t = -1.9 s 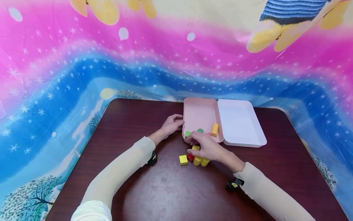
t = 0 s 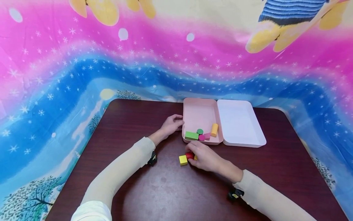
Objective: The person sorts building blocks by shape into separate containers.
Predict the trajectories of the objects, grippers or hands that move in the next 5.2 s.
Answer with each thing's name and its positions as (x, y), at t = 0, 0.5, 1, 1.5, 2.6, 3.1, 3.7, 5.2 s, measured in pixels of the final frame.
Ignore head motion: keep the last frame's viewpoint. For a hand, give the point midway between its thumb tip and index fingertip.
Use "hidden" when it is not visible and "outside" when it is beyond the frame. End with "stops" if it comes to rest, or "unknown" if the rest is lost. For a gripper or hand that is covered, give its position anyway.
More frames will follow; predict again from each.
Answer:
red wooden block: (190, 156) (189, 156) (189, 156) (189, 151) (194, 134) (198, 127) (202, 123) (202, 127)
right hand: (189, 157) (189, 158) (189, 157) (189, 152) (195, 135) (200, 127) (205, 123) (219, 123)

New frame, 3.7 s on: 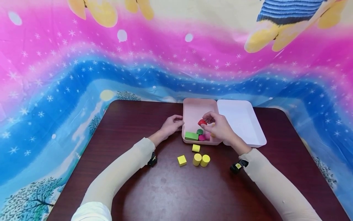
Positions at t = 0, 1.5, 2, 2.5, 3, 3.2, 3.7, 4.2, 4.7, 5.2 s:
left hand: (185, 120) (185, 120) (185, 119) (185, 120) (185, 120) (185, 119) (180, 115) (186, 119) (195, 139) (196, 153)
right hand: (204, 123) (218, 123) (230, 123) (246, 121) (257, 116) (260, 114) (266, 115) (267, 118) (264, 120) (261, 119)

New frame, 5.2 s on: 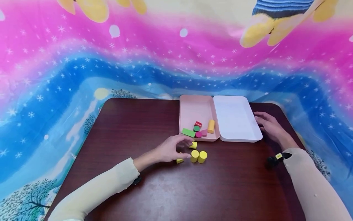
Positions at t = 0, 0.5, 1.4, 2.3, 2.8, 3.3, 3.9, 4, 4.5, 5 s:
tall yellow cylinder block: (194, 156) (195, 156) (195, 156) (197, 141) (201, 133) (206, 126) (212, 119) (212, 119) (218, 120) (221, 123)
left hand: (193, 150) (197, 155) (197, 156) (200, 141) (204, 133) (210, 126) (215, 120) (216, 120) (221, 121) (224, 123)

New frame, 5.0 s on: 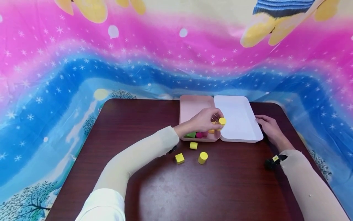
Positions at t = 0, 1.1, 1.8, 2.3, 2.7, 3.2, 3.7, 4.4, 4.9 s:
tall yellow cylinder block: (221, 123) (228, 132) stops
left hand: (225, 124) (231, 133) (230, 131) (222, 133) (218, 136) (218, 142) (212, 150) (210, 156) (208, 159)

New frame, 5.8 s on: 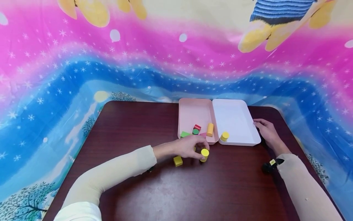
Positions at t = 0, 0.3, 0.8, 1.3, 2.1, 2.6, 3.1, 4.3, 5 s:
tall yellow cylinder block: (204, 155) (208, 148) (211, 135) (210, 131) (211, 127) (214, 123) (218, 120) (222, 125) (223, 127)
left hand: (208, 156) (212, 148) (214, 135) (214, 131) (215, 126) (218, 123) (223, 120) (227, 125) (228, 126)

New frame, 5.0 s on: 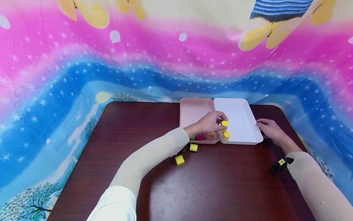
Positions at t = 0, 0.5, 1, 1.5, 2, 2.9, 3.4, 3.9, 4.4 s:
tall yellow cylinder block: (224, 126) (236, 138) stops
left hand: (229, 125) (227, 125) (219, 128) (213, 133) (209, 137) (201, 142) (198, 145) (199, 148) (199, 150)

